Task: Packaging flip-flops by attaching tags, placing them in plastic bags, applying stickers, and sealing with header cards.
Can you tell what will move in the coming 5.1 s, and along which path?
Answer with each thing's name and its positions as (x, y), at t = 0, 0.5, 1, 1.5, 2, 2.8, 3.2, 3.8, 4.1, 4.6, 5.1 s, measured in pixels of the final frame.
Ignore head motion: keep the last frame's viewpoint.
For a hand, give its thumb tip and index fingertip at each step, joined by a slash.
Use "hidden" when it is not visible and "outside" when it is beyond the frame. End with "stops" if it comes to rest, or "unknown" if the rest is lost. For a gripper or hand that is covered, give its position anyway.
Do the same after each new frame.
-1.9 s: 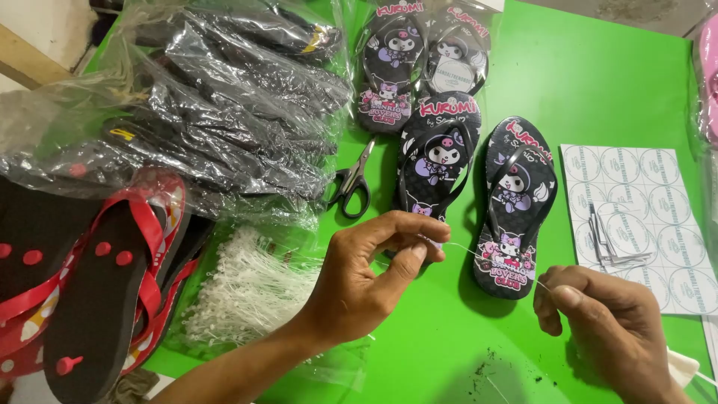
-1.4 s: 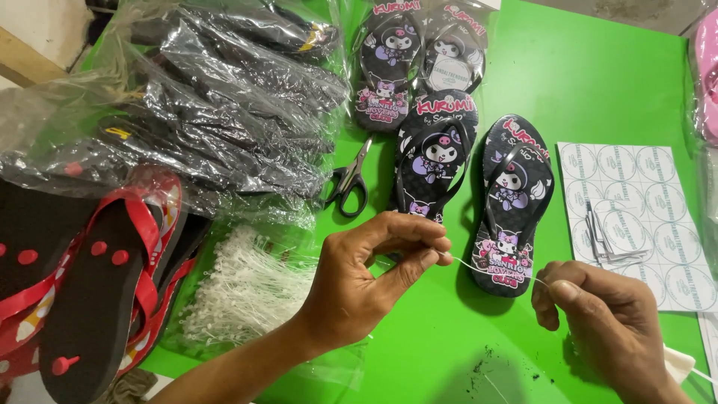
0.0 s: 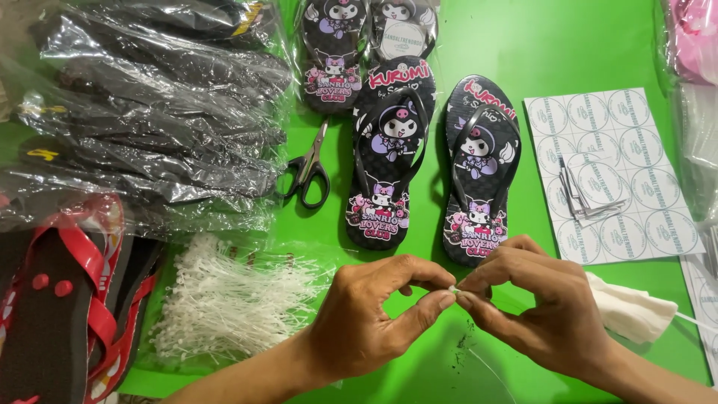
thin white plastic loop fastener: (453, 290) (431, 318) (351, 246) (342, 265) (387, 241) (427, 234) (430, 231) (435, 235) (437, 254) (426, 273) (415, 292)
black-handled scissors: (307, 168) (307, 168) (331, 180) (365, 197) (414, 222) (456, 274) (453, 274) (449, 274) (453, 274) stops
left hand: (450, 297)/(449, 285) (356, 278)/(359, 266) (281, 219)/(282, 197) (274, 226)/(283, 199) (349, 247)/(350, 227) (391, 262)/(391, 248) (392, 260)/(390, 246) (392, 259)/(390, 251) (390, 259)/(391, 248) (391, 262)/(393, 248) (389, 260)/(397, 246)
right hand: (456, 299)/(469, 297) (434, 228)/(424, 213) (325, 148)/(323, 157) (336, 158)/(324, 153) (435, 255)/(404, 189) (432, 300)/(457, 262) (432, 289)/(456, 260) (438, 289)/(456, 260) (431, 295)/(457, 263) (437, 289)/(456, 262) (449, 299)/(461, 262)

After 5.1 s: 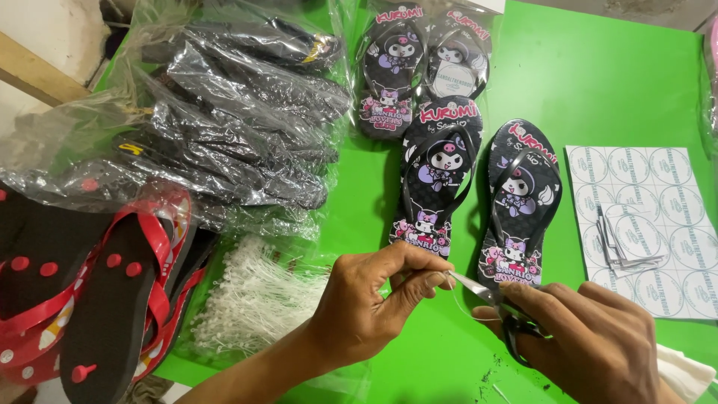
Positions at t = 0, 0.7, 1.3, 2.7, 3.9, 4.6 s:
thin white plastic loop fastener: (462, 314) (461, 326) (460, 334) (471, 329) (468, 336) (482, 346)
black-handled scissors: (499, 303) (498, 309) (500, 311) (499, 311) (505, 301) (530, 322)
right hand: (485, 327)/(501, 294) (471, 331)/(498, 299) (477, 337)/(498, 299) (476, 339)/(499, 303) (509, 301)/(513, 286) (495, 344)/(511, 286)

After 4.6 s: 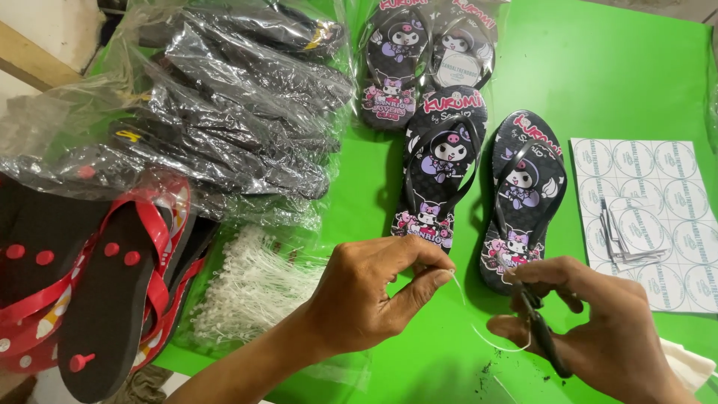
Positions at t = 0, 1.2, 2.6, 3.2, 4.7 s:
thin white plastic loop fastener: (485, 338) (482, 297) (481, 286) (389, 199) (414, 199)
black-handled scissors: (532, 314) (525, 312) (515, 269) hidden hidden
left hand: (450, 276)/(447, 271) (482, 305)/(470, 291) (430, 256)/(428, 255) (315, 209)/(321, 219) (373, 210)/(370, 218)
right hand: (496, 335)/(513, 278) (482, 306)/(511, 295) (515, 297)/(514, 257) (375, 222)/(373, 222) (456, 319)/(443, 309)

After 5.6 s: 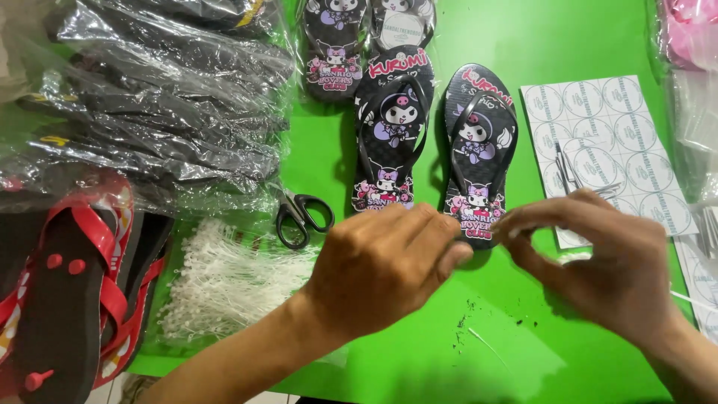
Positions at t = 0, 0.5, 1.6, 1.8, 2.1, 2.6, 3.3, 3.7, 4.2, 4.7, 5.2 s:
black Kuromi flip-flop: (393, 135) (395, 138) (408, 144) (407, 144) (406, 143) (408, 142) (414, 175) stops
black Kuromi flip-flop: (477, 155) (477, 155) (478, 157) (477, 158) (475, 158) (478, 157) (479, 189) stops
left hand: (469, 243)/(447, 237) (427, 152)/(417, 153) (429, 141)/(433, 119) (430, 144)/(433, 115) (429, 143)/(427, 118) (429, 136)/(433, 127) (451, 167)/(448, 170) (444, 164)/(451, 163) (443, 168)/(448, 166) (443, 174)/(447, 171) (447, 180)/(450, 177)
right hand: (504, 249)/(506, 231) (549, 129)/(563, 127) (489, 178)/(499, 177) (489, 173)/(497, 176) (489, 167)/(494, 173) (487, 149)/(492, 150) (464, 181)/(469, 172) (460, 179)/(462, 170) (456, 176)/(456, 167) (456, 174)/(453, 160) (455, 183)/(457, 177)

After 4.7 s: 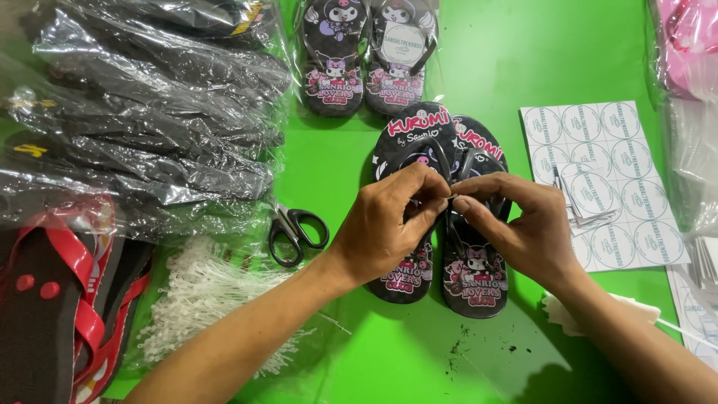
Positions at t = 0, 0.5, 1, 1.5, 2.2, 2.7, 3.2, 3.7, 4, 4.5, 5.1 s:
thin white plastic loop fastener: (452, 196) (454, 205) (456, 200) (448, 206) (445, 201) (448, 203) (446, 203) (447, 202) (448, 197) (447, 205) (445, 213)
left hand: (444, 199)/(448, 198) (447, 205)/(450, 203) (447, 200)/(450, 201) (440, 201)/(441, 206) (437, 199)/(439, 206) (438, 200)/(436, 204) (440, 198)/(440, 204) (438, 200)/(442, 206) (444, 199)/(444, 204) (421, 178)/(434, 134) (402, 166)/(424, 137)
right hand: (456, 199)/(453, 185) (454, 207)/(457, 201) (462, 202)/(461, 204) (452, 203)/(454, 204) (451, 205)/(451, 206) (452, 202)/(454, 199) (451, 199)/(453, 201) (451, 201)/(452, 204) (445, 202)/(451, 197) (481, 191)/(483, 146) (504, 167)/(498, 139)

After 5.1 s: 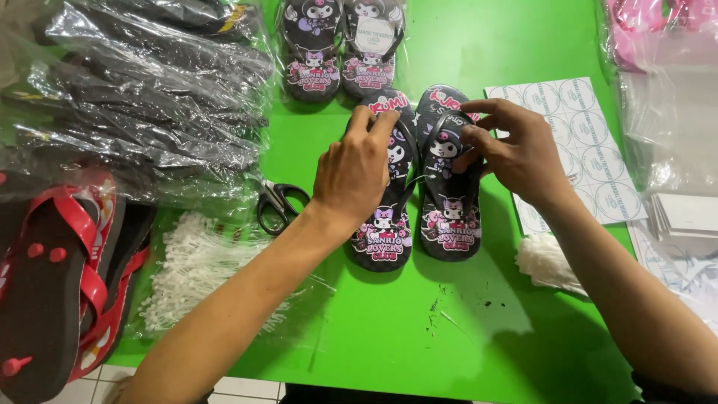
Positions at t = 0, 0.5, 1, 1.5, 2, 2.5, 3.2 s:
folded white cloth: (555, 264) (555, 264) (568, 265) (574, 260) (557, 255) stops
left hand: (375, 138)/(393, 112) (375, 188)/(378, 149) (329, 302)/(331, 253) (324, 299)/(322, 256) (274, 298)/(271, 263) (245, 313)/(234, 275) (302, 276)/(303, 247)
right hand: (465, 133)/(460, 110) (542, 191)/(532, 173) (577, 285)/(560, 237) (581, 279)/(578, 248) (516, 259)/(510, 224) (326, 269)/(310, 244) (415, 154)/(405, 140)

